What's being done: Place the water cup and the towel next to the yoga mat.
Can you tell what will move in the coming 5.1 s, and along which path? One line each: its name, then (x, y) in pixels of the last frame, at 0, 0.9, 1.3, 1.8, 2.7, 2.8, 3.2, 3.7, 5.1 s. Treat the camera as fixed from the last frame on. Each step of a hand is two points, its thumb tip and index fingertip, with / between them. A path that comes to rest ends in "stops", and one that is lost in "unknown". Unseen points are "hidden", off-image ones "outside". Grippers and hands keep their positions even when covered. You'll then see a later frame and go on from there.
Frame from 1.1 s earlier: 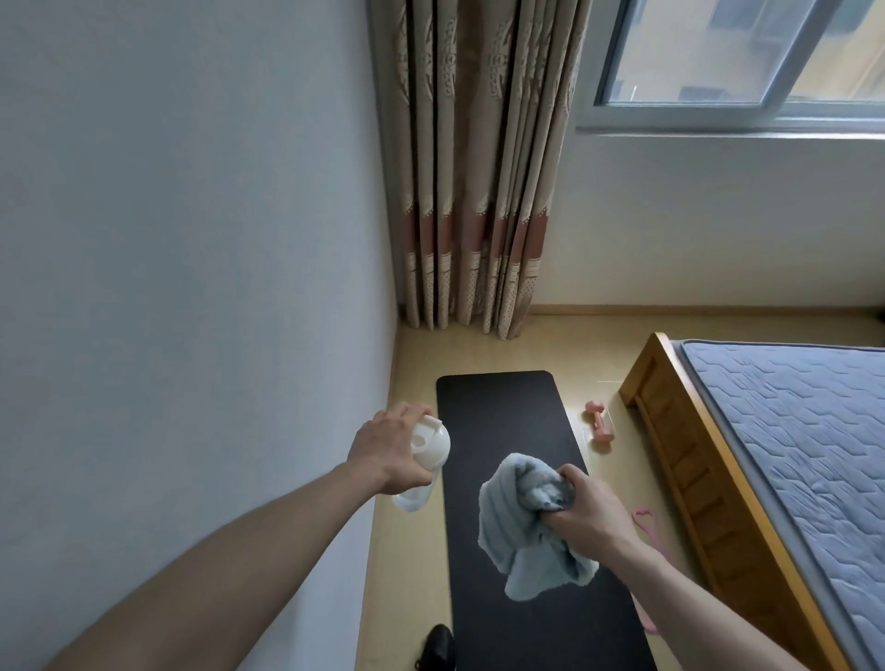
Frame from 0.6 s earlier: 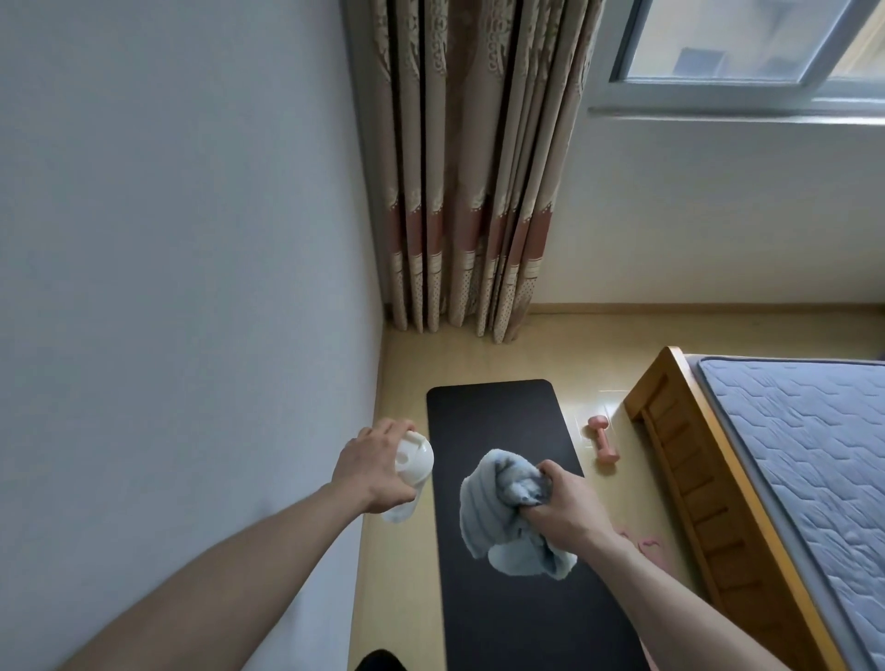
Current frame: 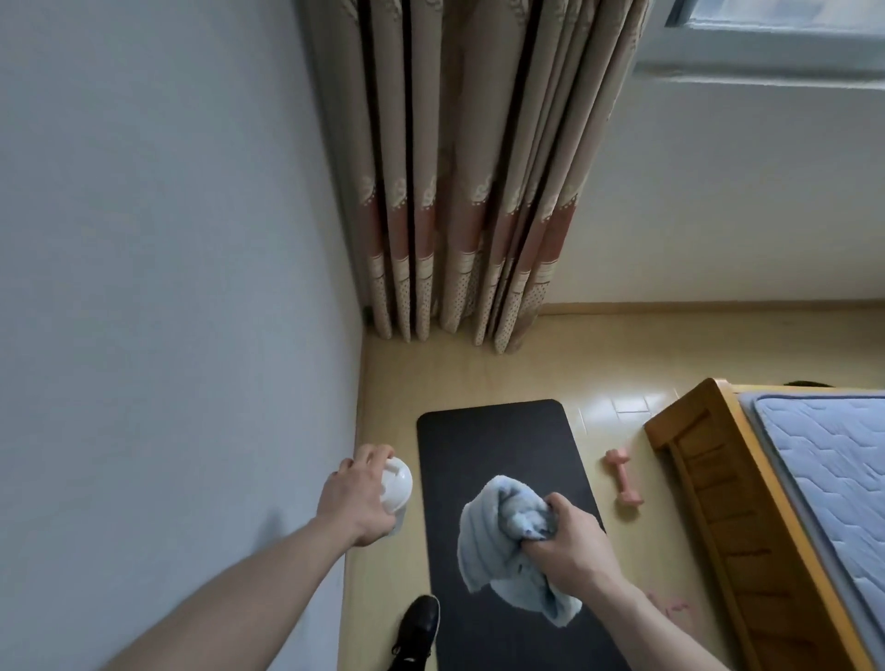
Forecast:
clear water cup with white lid: (394, 491) (392, 466) (392, 465) (385, 470) stops
light blue towel: (509, 546) (455, 511) (446, 516) (389, 527) (391, 534) stops
left hand: (397, 516)/(394, 456) (393, 477)/(389, 448) (392, 477)/(388, 449) (365, 476)/(366, 446) (387, 464)/(392, 440) (400, 473)/(405, 449) (449, 663)/(473, 621) outside unknown
right hand: (537, 545)/(548, 534) (452, 482)/(458, 479) (442, 488)/(449, 486) (396, 499)/(403, 497) (441, 505)/(442, 490) (457, 511)/(459, 492) outside outside unknown

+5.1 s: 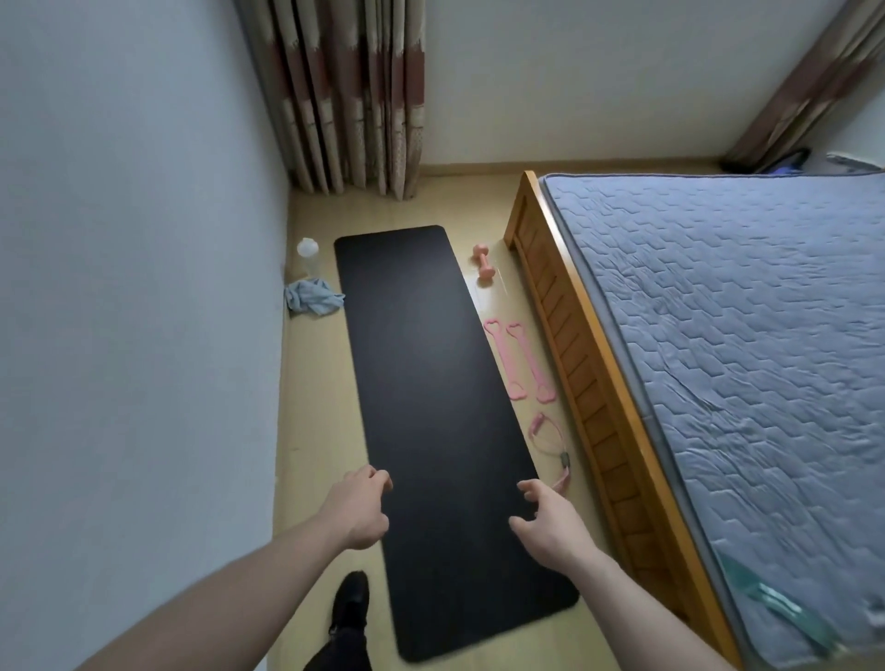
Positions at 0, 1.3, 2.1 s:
black yoga mat: (436, 408) (464, 499) (461, 519)
left hand: (371, 513)/(391, 482) (432, 634)/(405, 616) (415, 667)/(384, 642)
right hand: (510, 516)/(519, 479) (553, 596)/(571, 579) (565, 640)/(578, 618)

